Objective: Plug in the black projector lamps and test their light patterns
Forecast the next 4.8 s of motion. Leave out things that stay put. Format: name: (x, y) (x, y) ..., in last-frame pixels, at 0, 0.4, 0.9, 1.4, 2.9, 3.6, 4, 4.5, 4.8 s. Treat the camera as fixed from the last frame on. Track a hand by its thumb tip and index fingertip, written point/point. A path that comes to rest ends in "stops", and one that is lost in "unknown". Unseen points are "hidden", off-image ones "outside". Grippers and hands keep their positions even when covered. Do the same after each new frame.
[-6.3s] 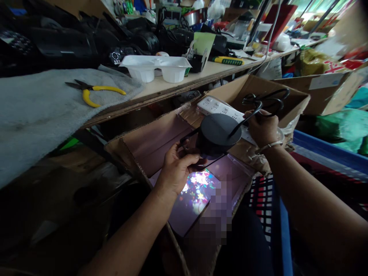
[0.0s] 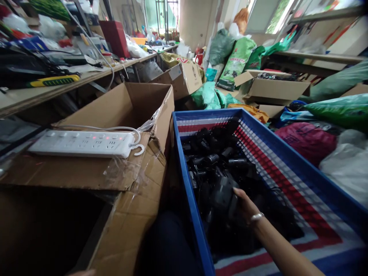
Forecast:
black projector lamp with cord: (223, 196) outside hidden outside (8, 241) (15, 207) (11, 204) (17, 203) (17, 204)

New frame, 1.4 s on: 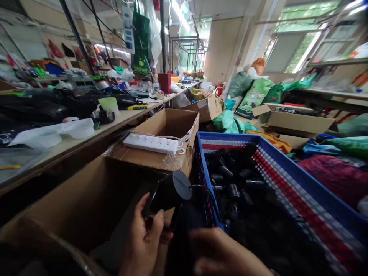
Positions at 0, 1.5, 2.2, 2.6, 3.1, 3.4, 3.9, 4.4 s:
black projector lamp with cord: (168, 195) (127, 180) (126, 167) stops
left hand: (165, 206)/(151, 195) (106, 194)/(111, 190) (105, 185)/(109, 177) (100, 187)/(104, 177) stops
right hand: (197, 269)/(192, 236) (158, 134)/(159, 138) (155, 139)/(157, 140) stops

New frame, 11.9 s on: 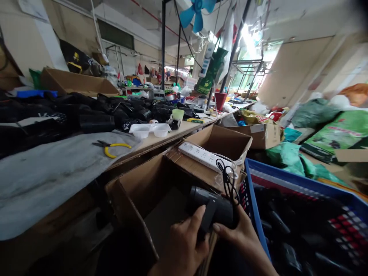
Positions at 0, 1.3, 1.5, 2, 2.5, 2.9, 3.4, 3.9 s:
black projector lamp with cord: (212, 209) (234, 241) (238, 240) (226, 237) (225, 233) (220, 230) (247, 259) (244, 263)
left hand: (207, 235)/(206, 206) (232, 248)/(220, 216) (235, 250)/(222, 219) (226, 243)/(212, 215) (225, 230)/(210, 209) (220, 234)/(200, 207) outside/(241, 247) (251, 265)/(249, 244)
right hand: (214, 228)/(221, 192) (263, 243)/(249, 226) (266, 242)/(252, 227) (252, 228)/(242, 223) (251, 231)/(238, 218) (248, 230)/(232, 218) (275, 268)/(241, 247) (268, 267)/(240, 258)

